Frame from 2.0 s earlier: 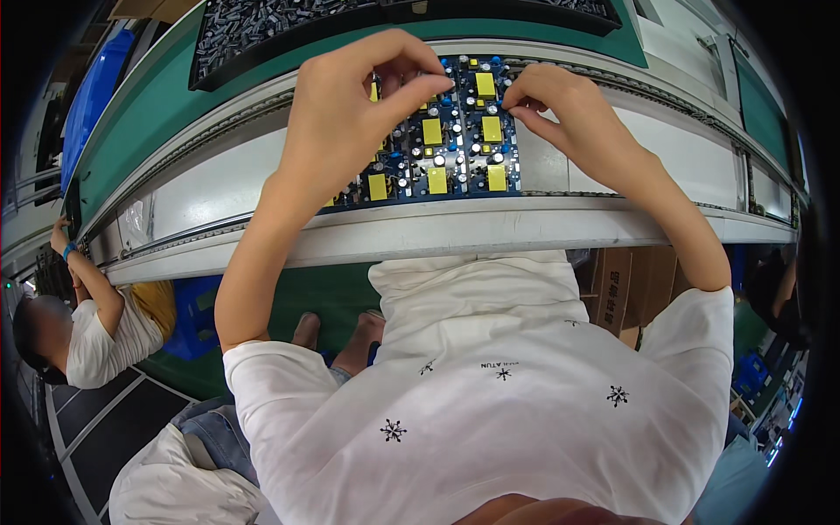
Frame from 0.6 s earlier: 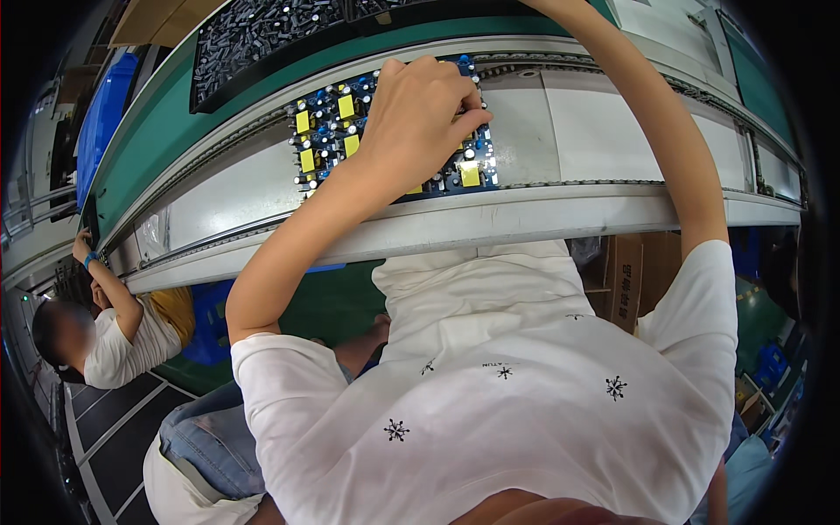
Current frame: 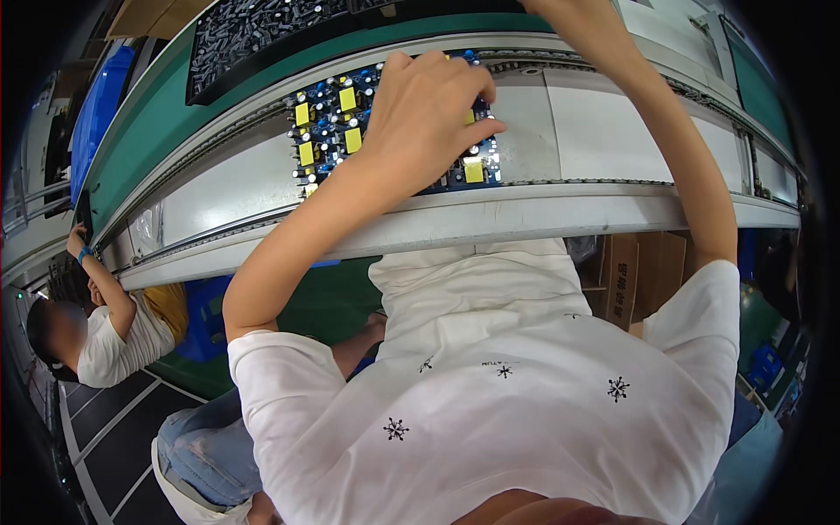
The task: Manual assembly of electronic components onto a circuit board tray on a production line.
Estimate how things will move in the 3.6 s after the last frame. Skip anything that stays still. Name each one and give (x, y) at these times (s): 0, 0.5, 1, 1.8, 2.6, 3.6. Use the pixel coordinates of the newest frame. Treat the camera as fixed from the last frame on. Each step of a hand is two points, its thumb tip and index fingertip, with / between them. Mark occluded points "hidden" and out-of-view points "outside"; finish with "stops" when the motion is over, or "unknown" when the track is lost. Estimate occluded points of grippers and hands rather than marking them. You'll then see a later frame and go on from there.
left hand: (491, 116)/(471, 110) (281, 16)/(271, 14) outside/(259, 1) (439, 125)/(443, 112) (481, 153)/(469, 149) (482, 158)/(469, 152)
right hand: outside (529, 153)/(522, 144) (516, 151)/(512, 133) (514, 150)/(510, 123) (540, 137)/(541, 111) (534, 140)/(537, 114)

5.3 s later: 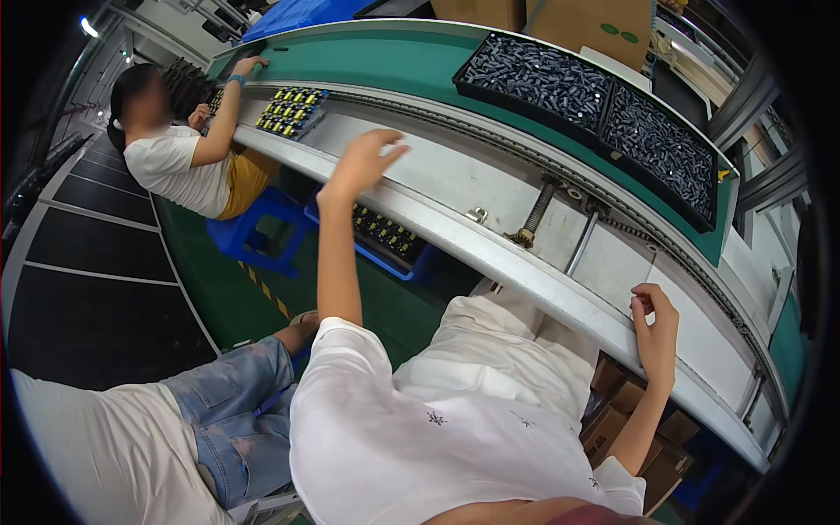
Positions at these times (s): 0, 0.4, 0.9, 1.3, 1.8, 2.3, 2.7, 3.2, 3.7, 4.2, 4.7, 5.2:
left hand: (399, 145)/(391, 137) (604, 140)/(609, 129) (571, 91)/(574, 88) (557, 88)/(563, 87) (549, 91)/(555, 89) (553, 93)/(556, 92) (555, 91)/(560, 90) (555, 91)/(559, 90) (553, 90)/(558, 90) (554, 91)/(557, 91) (542, 88)/(551, 87) (542, 87)/(552, 85)
right hand: (637, 301)/(639, 292) (636, 294)/(638, 288) (619, 270)/(619, 264) (676, 185)/(678, 169) (664, 186)/(668, 170) (667, 189)/(669, 172) (672, 188)/(673, 171) (674, 192)/(675, 173) (783, 226)/(789, 215) unknown

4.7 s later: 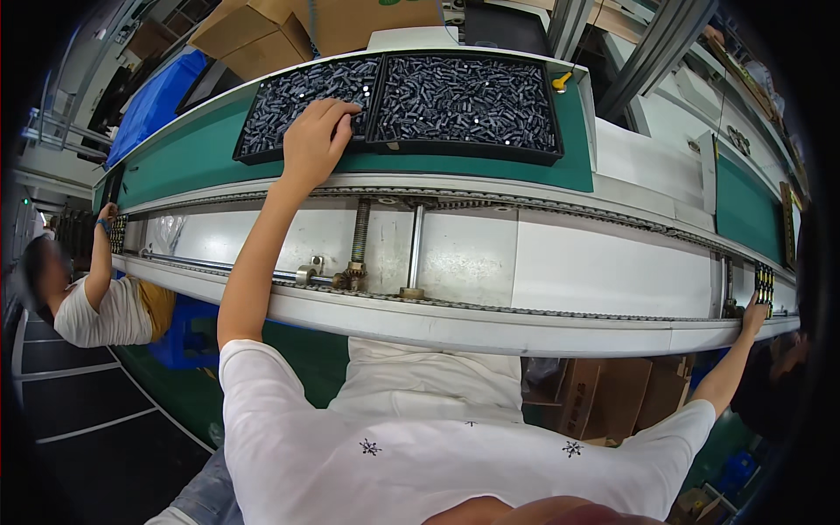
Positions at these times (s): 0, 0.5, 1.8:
blue circuit board panel with yellow transformers: (764, 289) (756, 287) (595, 303)
left hand: (344, 115)/(355, 109) (345, 113)/(356, 106) (362, 111)/(369, 96)
right hand: (752, 288)/(762, 300) (756, 288)/(769, 301) (618, 296)/(660, 243)

